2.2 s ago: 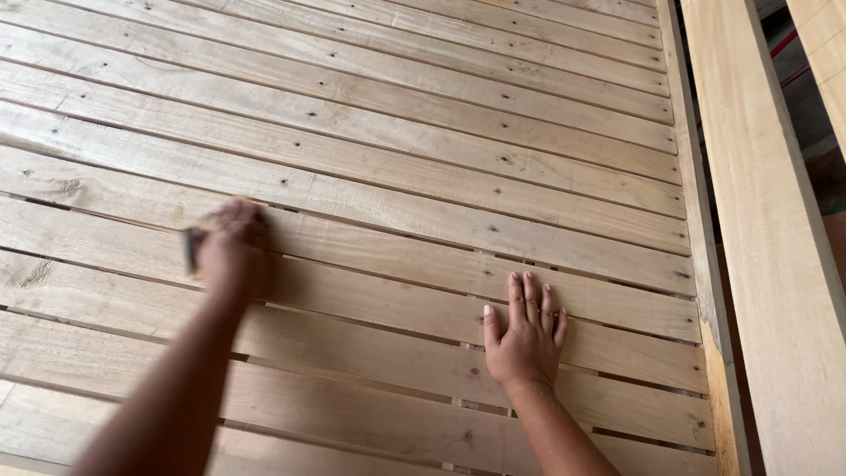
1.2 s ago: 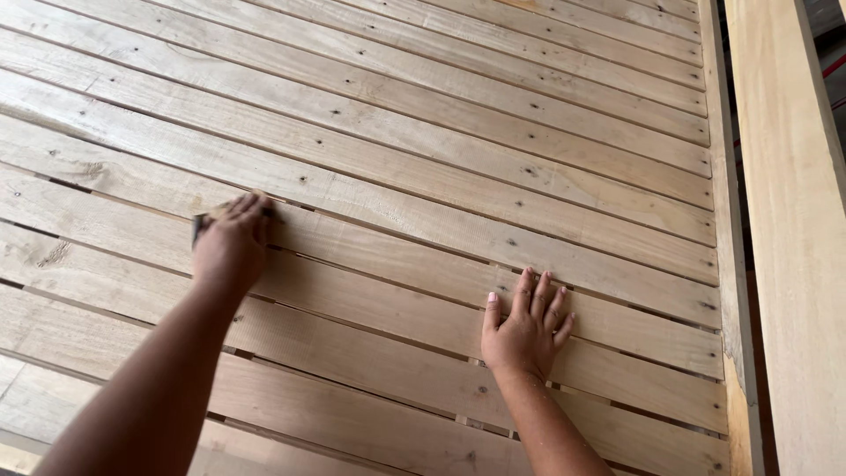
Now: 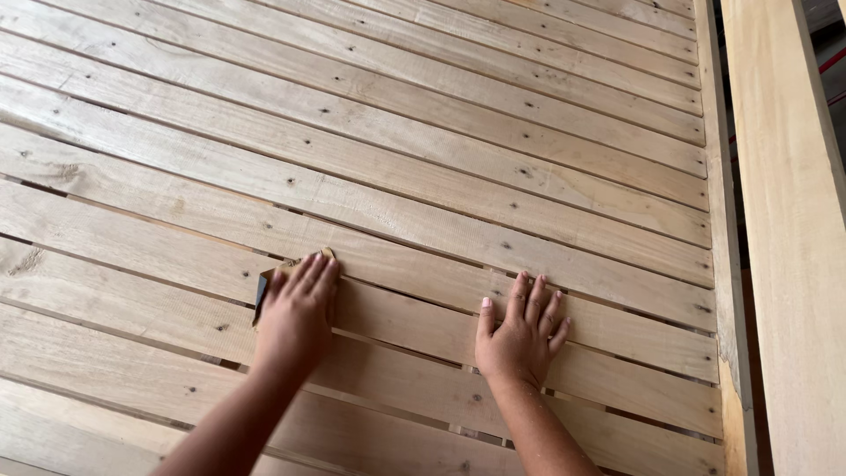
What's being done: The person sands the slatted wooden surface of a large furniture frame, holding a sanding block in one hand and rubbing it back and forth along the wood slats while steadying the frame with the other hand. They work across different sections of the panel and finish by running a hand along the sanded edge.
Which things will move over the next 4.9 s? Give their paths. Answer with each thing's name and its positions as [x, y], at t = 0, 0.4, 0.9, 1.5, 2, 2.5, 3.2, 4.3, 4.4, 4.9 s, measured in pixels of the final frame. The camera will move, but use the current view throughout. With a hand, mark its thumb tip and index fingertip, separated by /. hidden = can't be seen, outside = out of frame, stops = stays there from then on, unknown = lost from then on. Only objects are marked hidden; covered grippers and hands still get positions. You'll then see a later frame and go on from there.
folded black and tan sandpaper: [288, 282] [291, 274] [304, 268] [348, 294] [370, 289] [377, 292] [358, 234] [347, 212] [350, 223] [362, 257]
left hand: [312, 280]/[321, 247] [315, 271]/[325, 237] [324, 269]/[333, 230] [363, 296]/[383, 258] [385, 297]/[407, 262] [392, 296]/[414, 266] [383, 244]/[391, 214] [372, 232]/[377, 201] [377, 238]/[378, 204] [386, 252]/[389, 218]

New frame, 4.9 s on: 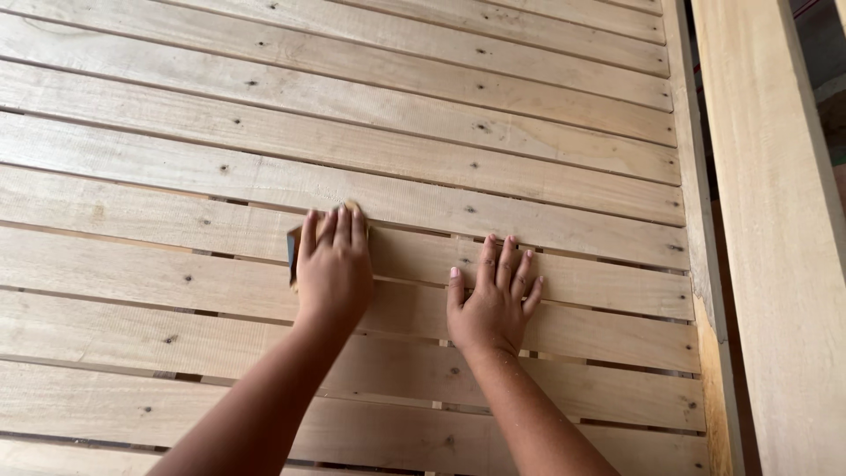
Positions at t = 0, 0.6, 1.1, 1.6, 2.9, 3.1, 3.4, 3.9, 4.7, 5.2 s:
folded black and tan sandpaper: [322, 241] [318, 217] [308, 181] [323, 197] [202, 173] [281, 184] [439, 209] [267, 186] [319, 318] [348, 266]
left hand: [347, 231]/[346, 195] [348, 221]/[345, 186] [341, 195]/[342, 163] [360, 206]/[361, 174] [247, 179]/[251, 151] [307, 186]/[320, 155] [459, 228]/[473, 209] [299, 192]/[309, 167] [356, 338]/[366, 304] [308, 229]/[338, 231]
right hand: [458, 271]/[496, 236] [456, 271]/[494, 236] [454, 272]/[492, 237] [454, 272]/[493, 236] [456, 273]/[490, 238] [455, 273]/[490, 237] [456, 275]/[495, 239] [456, 271]/[495, 237] [456, 258]/[487, 230] [363, 295]/[346, 259]

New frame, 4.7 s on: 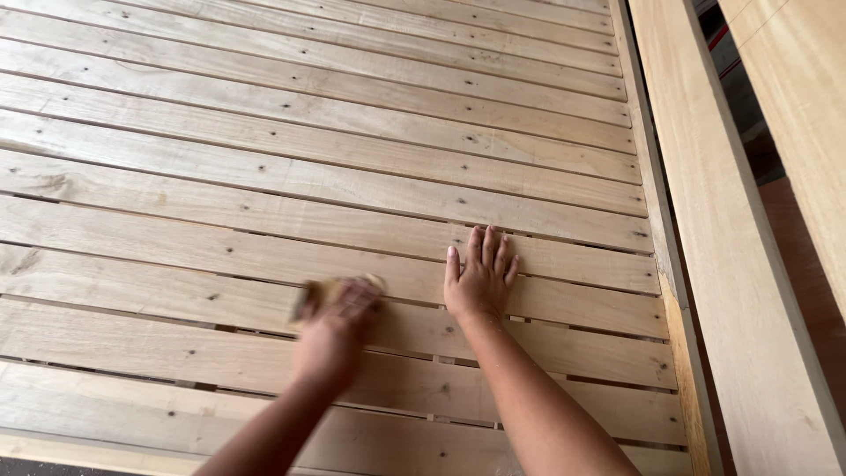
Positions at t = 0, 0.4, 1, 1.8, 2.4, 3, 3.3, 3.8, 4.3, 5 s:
folded black and tan sandpaper: [333, 296] [360, 245] [455, 232] [522, 185] [320, 136] [304, 139] [294, 181] [414, 169] [269, 151] [356, 150]
left hand: [365, 315]/[374, 286] [328, 212]/[352, 218] [290, 167]/[269, 139] [289, 170]/[274, 141] [223, 166]/[211, 142] [230, 170]/[216, 141] [230, 170]/[214, 140] [230, 168]/[215, 138] [230, 169]/[215, 142] [223, 172]/[210, 142]
right hand: [452, 251]/[479, 228] [372, 263]/[358, 242] [436, 245]/[447, 214] [517, 189]/[524, 168] [299, 153]/[300, 126] [280, 158]/[280, 131] [281, 199]/[270, 163] [406, 177]/[399, 168] [272, 171]/[258, 151] [336, 151]/[345, 148]

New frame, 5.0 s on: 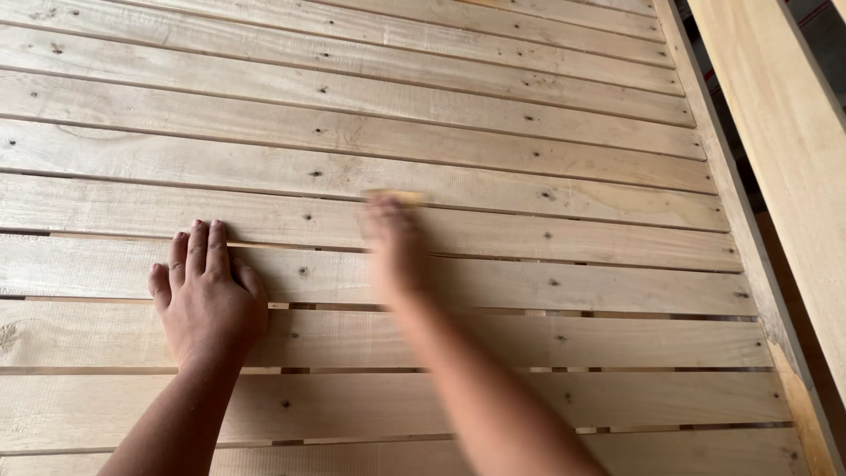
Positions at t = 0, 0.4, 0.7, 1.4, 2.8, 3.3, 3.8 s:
folded black and tan sandpaper: [394, 206] [454, 211] [551, 220] [580, 231] [293, 232] [585, 259] [280, 223]
right hand: [372, 213]/[376, 202] [457, 206]/[438, 204] [536, 223]/[532, 210] [572, 220]/[557, 218] [298, 242]/[283, 232] [564, 266]/[562, 246] [275, 234]/[266, 221]

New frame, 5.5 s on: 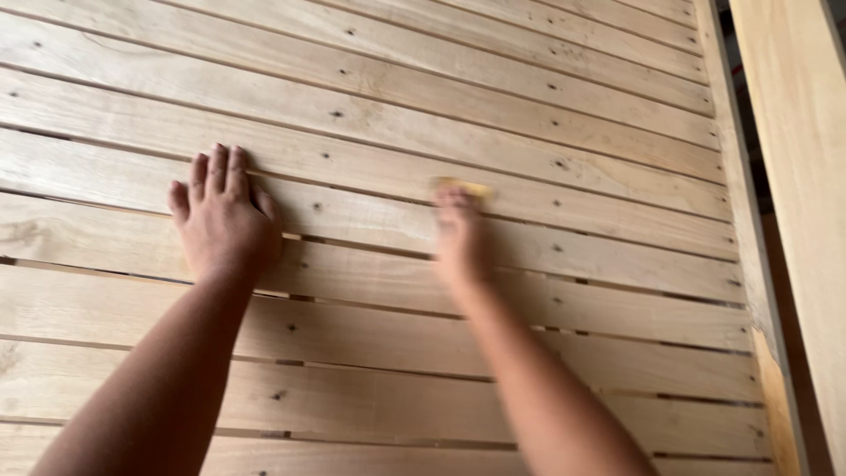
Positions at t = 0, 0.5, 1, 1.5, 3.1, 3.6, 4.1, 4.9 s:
folded black and tan sandpaper: [461, 194] [473, 215] [392, 204] [568, 250] [488, 212] [419, 201] [572, 242] [380, 235]
right hand: [452, 202]/[440, 199] [478, 228]/[466, 218] [385, 229]/[371, 208] [554, 260]/[552, 238] [485, 229]/[474, 217] [404, 226]/[399, 203] [555, 249]/[557, 233] [380, 259]/[364, 243]

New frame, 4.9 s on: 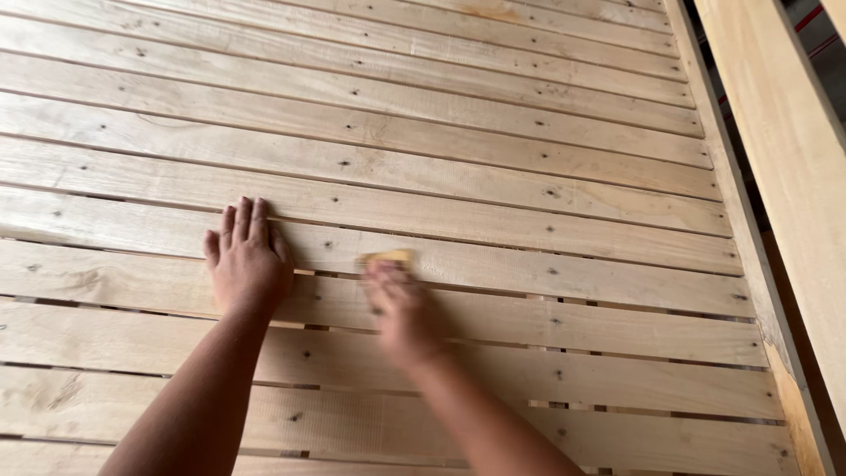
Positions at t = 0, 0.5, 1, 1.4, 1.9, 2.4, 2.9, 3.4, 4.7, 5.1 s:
folded black and tan sandpaper: [389, 267] [469, 345] [219, 287] [526, 295] [239, 285] [492, 345] [349, 329] [277, 381] [553, 465] [292, 452]
left hand: [277, 225]/[259, 192] [455, 360]/[469, 325] [234, 288]/[221, 293] [533, 317]/[516, 312] [274, 282]/[259, 321] [481, 364]/[471, 368] [357, 348]/[335, 349] [287, 407]/[268, 415] outside outside
right hand: [389, 290]/[374, 275] [462, 347]/[468, 336] [542, 323]/[564, 284] [581, 326]/[594, 293] [583, 326]/[597, 293] [599, 325]/[585, 288] [600, 362]/[589, 320] [557, 415]/[569, 363] [647, 458]/[581, 400] [623, 461]/[576, 400]

